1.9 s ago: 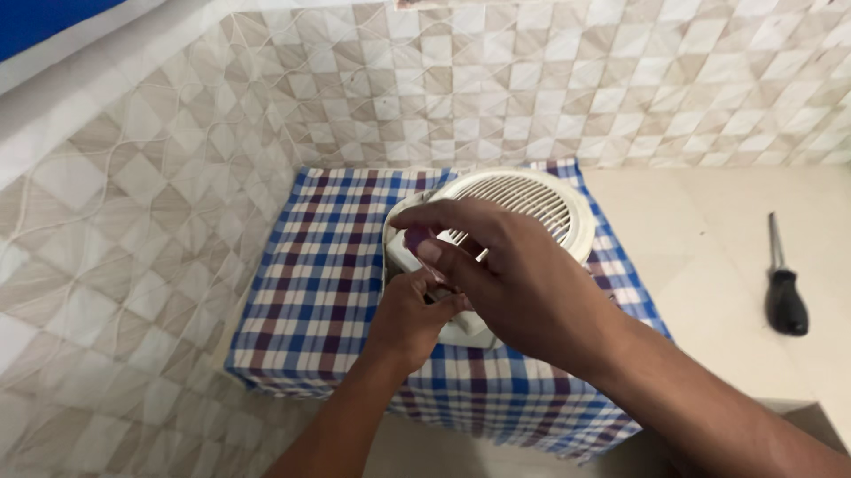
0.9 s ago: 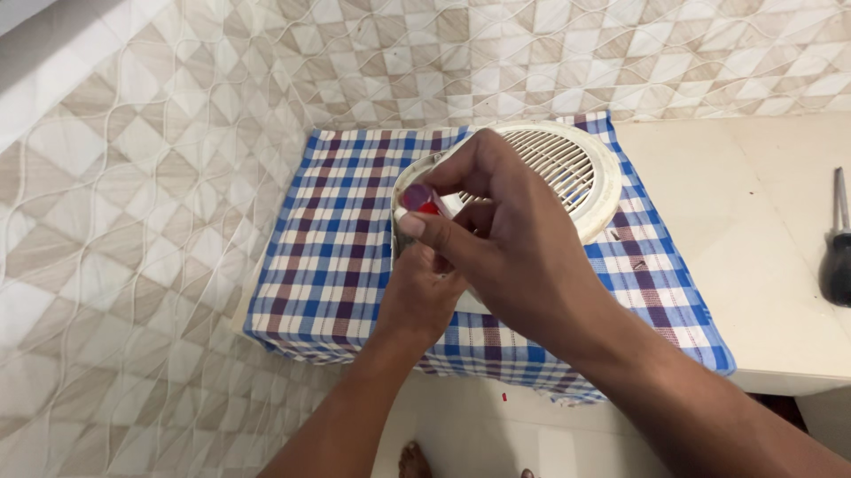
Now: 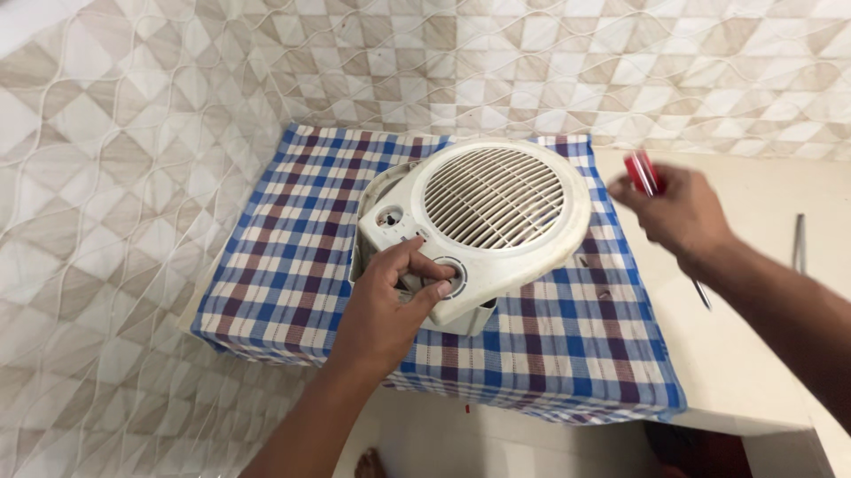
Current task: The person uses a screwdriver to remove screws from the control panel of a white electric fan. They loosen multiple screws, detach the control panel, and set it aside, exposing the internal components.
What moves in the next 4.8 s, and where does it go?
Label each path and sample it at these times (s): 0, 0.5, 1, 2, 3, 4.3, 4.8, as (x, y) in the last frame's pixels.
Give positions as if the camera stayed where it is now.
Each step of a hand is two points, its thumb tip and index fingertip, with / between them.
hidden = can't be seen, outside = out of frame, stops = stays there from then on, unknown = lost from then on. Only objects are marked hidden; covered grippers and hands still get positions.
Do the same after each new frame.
red-handled screwdriver: (660, 206) (606, 222) (638, 235) (557, 332) (558, 261) (485, 134) (494, 127)
small metal screw: hidden hidden hidden hidden (490, 269) (339, 179) (371, 182)
left hand: (449, 286)/(426, 237) (452, 279)/(430, 236) (455, 280)/(433, 238) (467, 294)/(456, 275) (476, 268)/(478, 273) (314, 183)/(350, 176) (347, 182)/(378, 177)
right hand: (611, 186)/(618, 194) (583, 240)/(600, 230) (596, 220)/(604, 226) (540, 350)/(551, 334) (496, 279)/(506, 254) (544, 41)/(499, 110) (515, 92)/(502, 80)

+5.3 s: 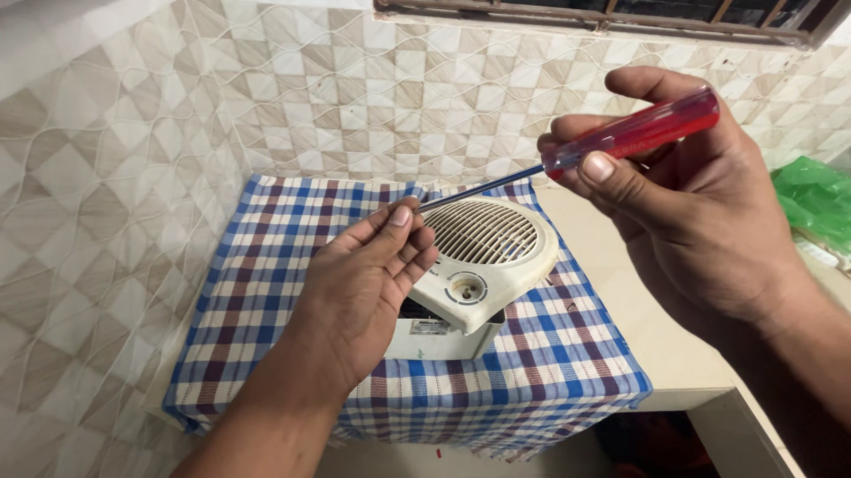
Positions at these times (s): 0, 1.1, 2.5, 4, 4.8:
red-handled screwdriver: (572, 155) (527, 170) (435, 192) (432, 235) (433, 213)
small metal screw: (418, 210) hidden (442, 287) hidden hidden
left hand: (404, 213)/(418, 209) (454, 269)/(450, 260) (442, 290)/(441, 291) (449, 307)/(436, 300) (448, 305)/(431, 297)
right hand: (598, 161)/(611, 88) (513, 170)/(557, 139) (428, 193)/(457, 180) (436, 247)/(416, 210) (415, 238)/(439, 197)

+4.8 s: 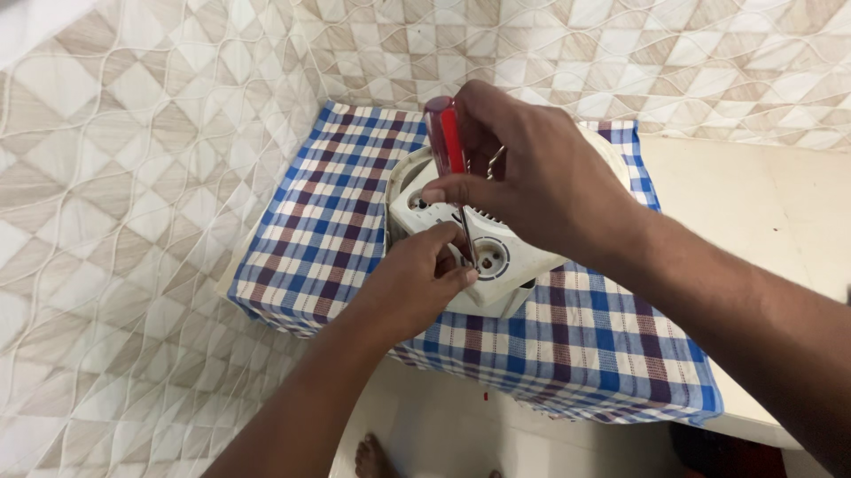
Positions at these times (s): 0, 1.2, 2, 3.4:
red-handled screwdriver: (453, 173) (466, 205) (507, 204) (506, 191)
left hand: (476, 275)/(462, 262) (513, 249)/(499, 242) (525, 194)/(540, 159) (519, 204)/(514, 180)
right hand: (427, 200)/(466, 153) (454, 158)/(447, 126) (515, 162)/(518, 136) (489, 193)/(515, 171)

